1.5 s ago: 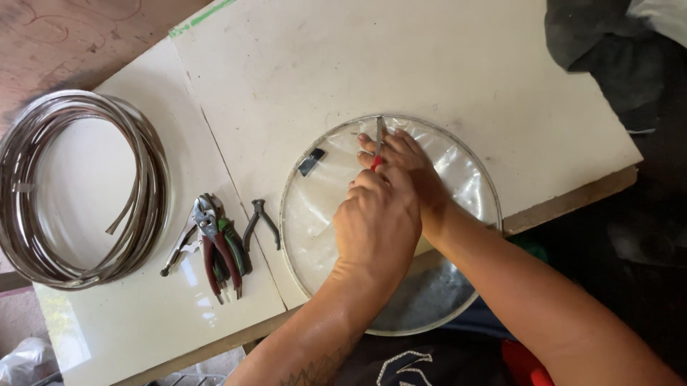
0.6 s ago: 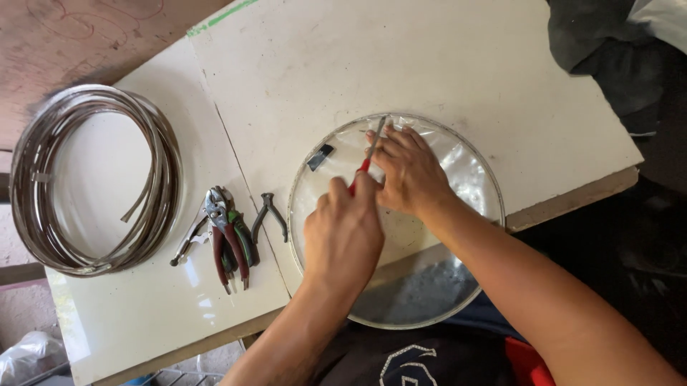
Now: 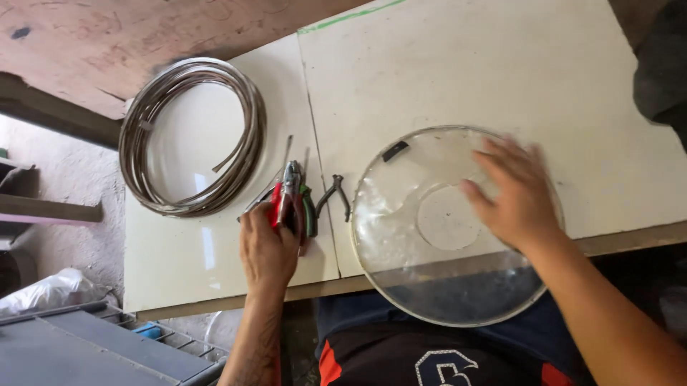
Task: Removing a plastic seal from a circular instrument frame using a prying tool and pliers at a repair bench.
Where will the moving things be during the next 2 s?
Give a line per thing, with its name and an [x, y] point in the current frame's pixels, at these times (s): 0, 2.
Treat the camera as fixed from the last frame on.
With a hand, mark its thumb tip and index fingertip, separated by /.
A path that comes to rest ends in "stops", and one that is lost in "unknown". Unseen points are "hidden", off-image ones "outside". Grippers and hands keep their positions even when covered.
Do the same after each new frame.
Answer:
red-handled screwdriver: [283, 191] [250, 212]
small black end-cutting pliers: [336, 194] [332, 248]
left hand: [280, 227]/[270, 207] [342, 251]/[346, 249]

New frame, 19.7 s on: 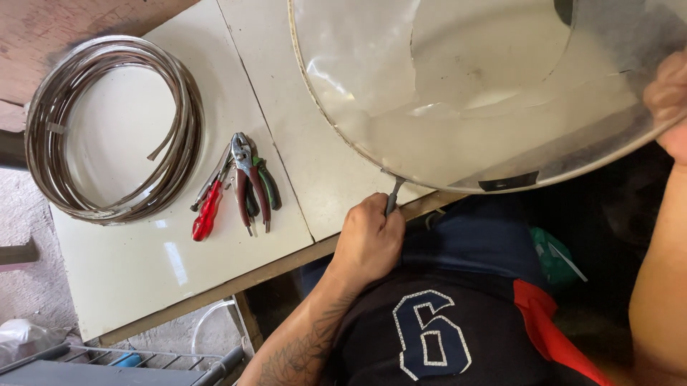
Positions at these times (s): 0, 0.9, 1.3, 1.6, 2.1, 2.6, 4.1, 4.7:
clear drumhead with metal rim: [488, 56] [481, 54] [473, 48] [477, 48] [477, 49] [475, 49] [469, 45] [470, 44]
left hand: [389, 215]/[384, 228] [398, 215]/[405, 224] [387, 213]/[397, 209] [389, 219]/[404, 210] [388, 217]/[404, 215] [390, 214]/[400, 221] [385, 220]/[401, 210] [386, 216]/[401, 212]
right hand: [679, 61]/outside [611, 96]/[621, 121] [608, 97]/[617, 128] [621, 94]/[616, 133] [622, 97]/[618, 138] [614, 102]/[620, 141] [647, 67]/[617, 119] [650, 80]/[614, 123]

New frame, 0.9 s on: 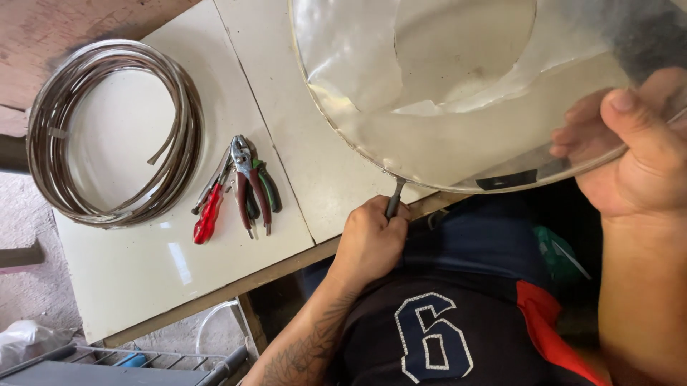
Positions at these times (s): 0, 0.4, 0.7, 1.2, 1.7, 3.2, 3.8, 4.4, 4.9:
clear drumhead with metal rim: [478, 54] [470, 48] [473, 47] [474, 49] [471, 49] [465, 45] [466, 44] [454, 48] [453, 44]
small black end-cutting pliers: [394, 202] [384, 200] [388, 201] [387, 199] [387, 198] [382, 201] stops
left hand: [396, 218]/[403, 226] [386, 216]/[395, 211] [387, 222]/[403, 212] [386, 220]/[403, 217] [388, 217]/[398, 223] [383, 223]/[399, 212] [384, 219]/[400, 214] [379, 211]/[368, 223] [381, 216]/[377, 227]
right hand: [610, 95]/[621, 120] [607, 96]/[617, 127] [621, 94]/[616, 132] [622, 96]/[618, 137] [613, 102]/[620, 141] [647, 67]/[617, 118] [650, 80]/[614, 123] [620, 103]/[584, 144] [620, 48]/[602, 79]

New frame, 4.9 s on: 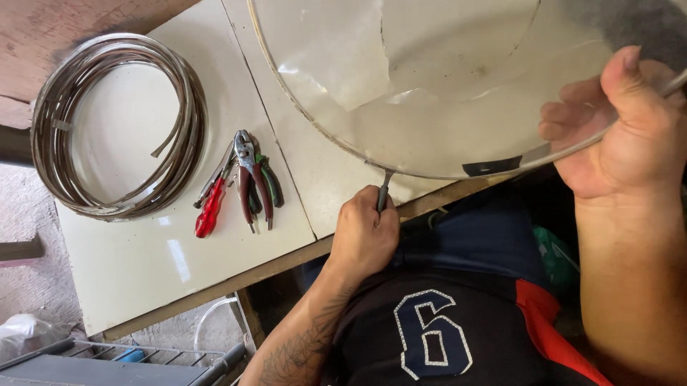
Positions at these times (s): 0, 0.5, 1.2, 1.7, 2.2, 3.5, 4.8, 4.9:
left hand: [384, 211]/[379, 222] [383, 212]/[399, 204] [382, 205]/[375, 219] [380, 213]/[377, 222] [381, 206]/[396, 198] [380, 206]/[394, 201] [383, 207]/[377, 216] [383, 208]/[379, 218]
right hand: [626, 46]/[607, 78] [616, 67]/[575, 120] [601, 92]/[562, 136] [596, 51]/[584, 82] [606, 68]/[572, 121] [595, 64]/[585, 105] [588, 64]/[581, 93] [588, 51]/[576, 69]

